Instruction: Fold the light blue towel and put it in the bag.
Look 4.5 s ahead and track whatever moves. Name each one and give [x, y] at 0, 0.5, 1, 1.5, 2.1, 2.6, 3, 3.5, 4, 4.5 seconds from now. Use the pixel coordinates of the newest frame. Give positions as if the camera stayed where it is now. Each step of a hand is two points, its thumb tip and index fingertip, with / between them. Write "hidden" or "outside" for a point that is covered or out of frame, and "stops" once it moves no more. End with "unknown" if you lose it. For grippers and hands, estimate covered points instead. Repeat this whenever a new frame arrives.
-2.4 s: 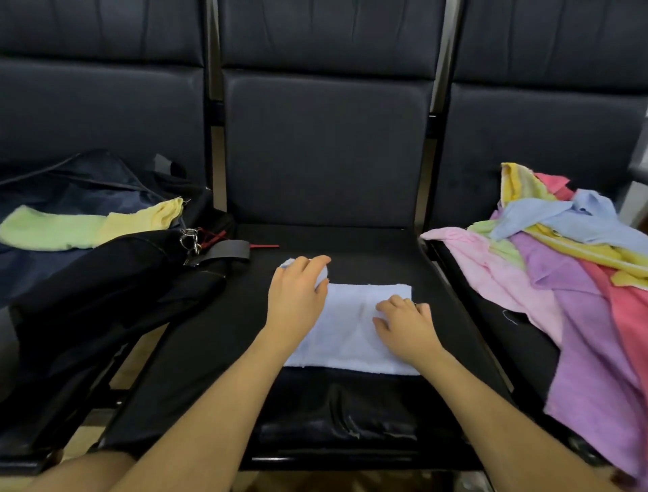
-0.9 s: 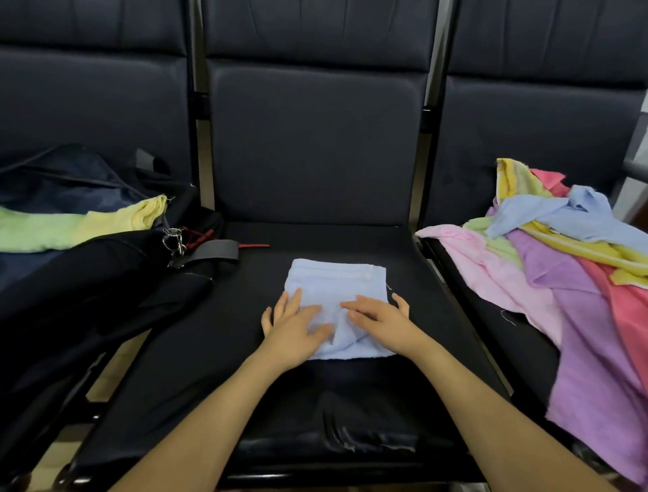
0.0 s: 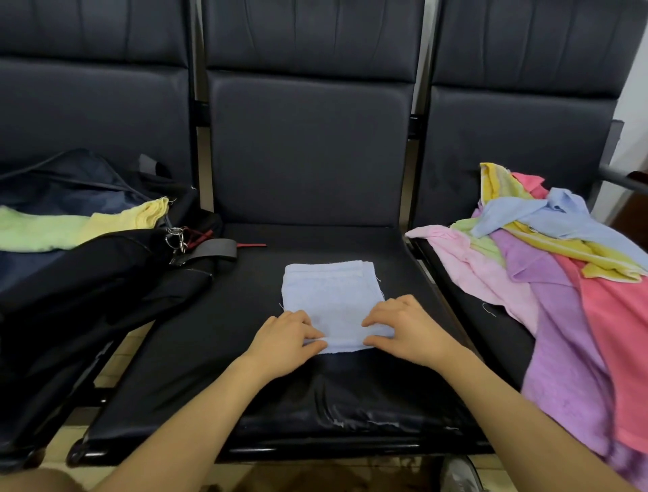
small light blue towel: [334, 304] [329, 299] [330, 301] [330, 298] [325, 308] [309, 316] [220, 251] [78, 196] [113, 263] [119, 262]
left hand: [326, 336]/[329, 332] [326, 338]/[312, 308] [300, 305]/[295, 299] [292, 271]/[284, 265] [296, 302]/[286, 289] [271, 321]/[268, 298] [173, 245]/[170, 225] [16, 201]/[10, 182] [81, 247]/[87, 243] [110, 249]/[103, 227]
right hand: [362, 333]/[359, 318] [353, 315]/[352, 311] [365, 327]/[363, 318] [362, 285]/[365, 277] [349, 291]/[366, 274] [329, 298]/[334, 280] [250, 232]/[250, 213] [93, 166]/[96, 158] [118, 235]/[128, 231] [116, 238]/[130, 215]

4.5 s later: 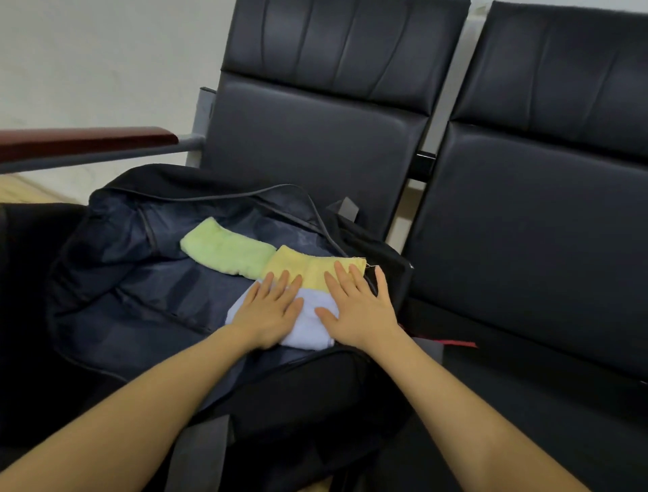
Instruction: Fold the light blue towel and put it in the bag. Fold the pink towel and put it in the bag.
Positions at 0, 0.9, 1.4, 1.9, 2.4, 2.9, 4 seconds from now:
small light blue towel: [302, 320] [262, 296] stops
left hand: [295, 299]/[293, 270] [408, 283]/[410, 255] outside outside outside outside outside
right hand: [317, 300]/[327, 267] [471, 302]/[458, 273] outside outside outside unknown

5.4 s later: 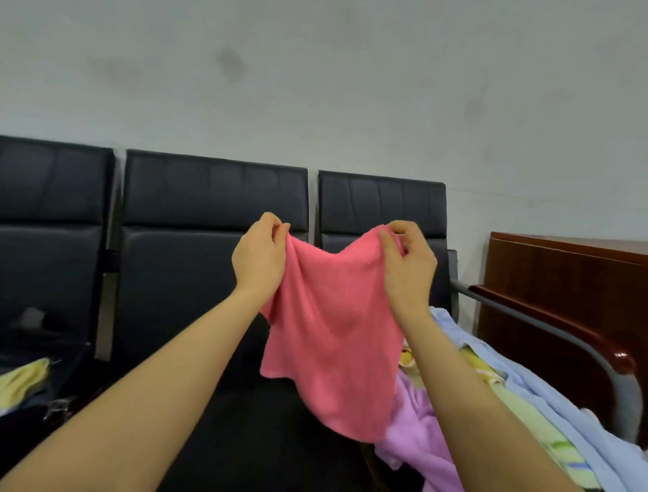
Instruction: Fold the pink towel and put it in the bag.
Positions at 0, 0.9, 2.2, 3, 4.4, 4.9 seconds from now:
bright pink towel: [334, 330] outside outside outside [204, 381] [201, 399]
left hand: [282, 220]/[280, 231] [199, 428]/[211, 413] [182, 404]/[186, 394] [148, 393]/[153, 377] [120, 236]/[114, 216] [106, 267]/[103, 237]
right hand: [385, 233]/[383, 231] [278, 402]/[275, 396] [288, 379]/[292, 383] [297, 376]/[291, 363] [342, 245]/[347, 223] [341, 258]/[336, 244]

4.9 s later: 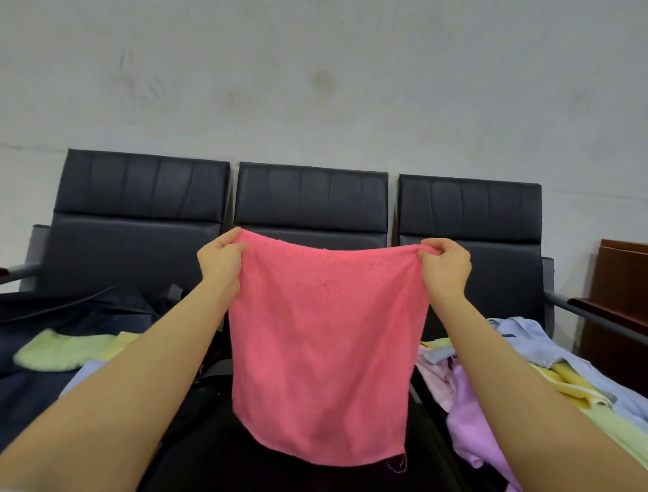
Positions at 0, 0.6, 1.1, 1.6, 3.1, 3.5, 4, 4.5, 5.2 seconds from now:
bright pink towel: [324, 350] [327, 339] [325, 347] [324, 342] [323, 367] [332, 284] [335, 374] [336, 400] [330, 400]
left hand: [242, 253]/[239, 231] [232, 236]/[230, 221] [215, 235]/[212, 217] [220, 230]/[220, 234] [236, 268]/[241, 269] [250, 230]/[252, 230] [239, 340]/[243, 341] [256, 352]/[257, 354] [297, 380]/[289, 372]
right hand: [428, 255]/[423, 242] [427, 245]/[426, 224] [433, 235]/[438, 223] [437, 242]/[431, 243] [417, 274]/[413, 277] [418, 231]/[416, 238] [424, 334]/[421, 333] [417, 353]/[417, 356] [363, 373]/[364, 366]

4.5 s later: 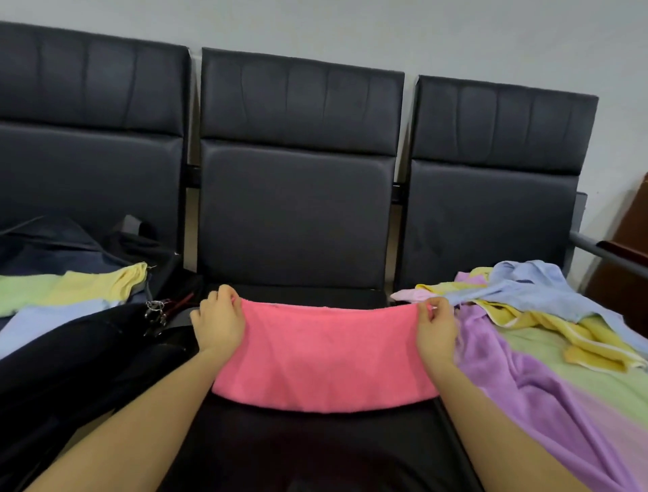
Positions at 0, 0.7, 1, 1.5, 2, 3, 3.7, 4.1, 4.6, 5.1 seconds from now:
bright pink towel: [326, 357] [320, 351] [317, 375] [311, 400] [311, 394] [299, 399] [290, 396] [293, 402] [336, 399] [314, 391]
left hand: [231, 300]/[232, 302] [281, 331]/[274, 319] [274, 366]/[265, 336] [256, 354]/[257, 336] [254, 332]/[250, 337] [251, 376]/[235, 361] [231, 348]/[231, 327] [278, 350]/[278, 331] [355, 354]/[354, 335] [292, 383]/[291, 357]
right hand: [427, 306]/[426, 308] [359, 324]/[360, 314] [351, 368]/[353, 340] [365, 360]/[359, 345] [367, 333]/[365, 337] [333, 384]/[330, 351] [289, 404]/[296, 366] [302, 387]/[307, 369] [383, 357]/[381, 341] [330, 382]/[330, 360]

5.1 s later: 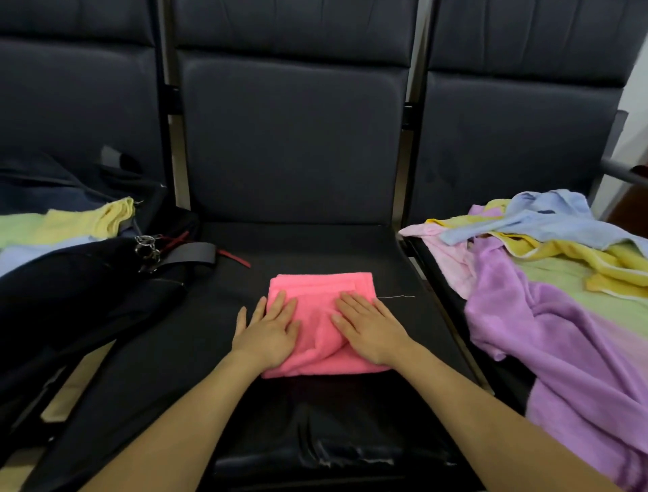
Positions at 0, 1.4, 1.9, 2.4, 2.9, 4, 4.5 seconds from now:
bright pink towel: [319, 325] [308, 310] [309, 304] [314, 308] [316, 314] [285, 301] [135, 225]
left hand: [296, 317]/[294, 293] [298, 351]/[294, 338] [289, 340]/[283, 324] [275, 313]/[270, 283] [276, 285]/[261, 264] [240, 278]/[233, 271] [59, 223]/[58, 207]
right hand: [335, 315]/[335, 295] [344, 357]/[337, 339] [347, 325]/[347, 324] [359, 333]/[365, 329] [354, 300]/[357, 296] [317, 291]/[318, 272] [162, 200]/[173, 182]

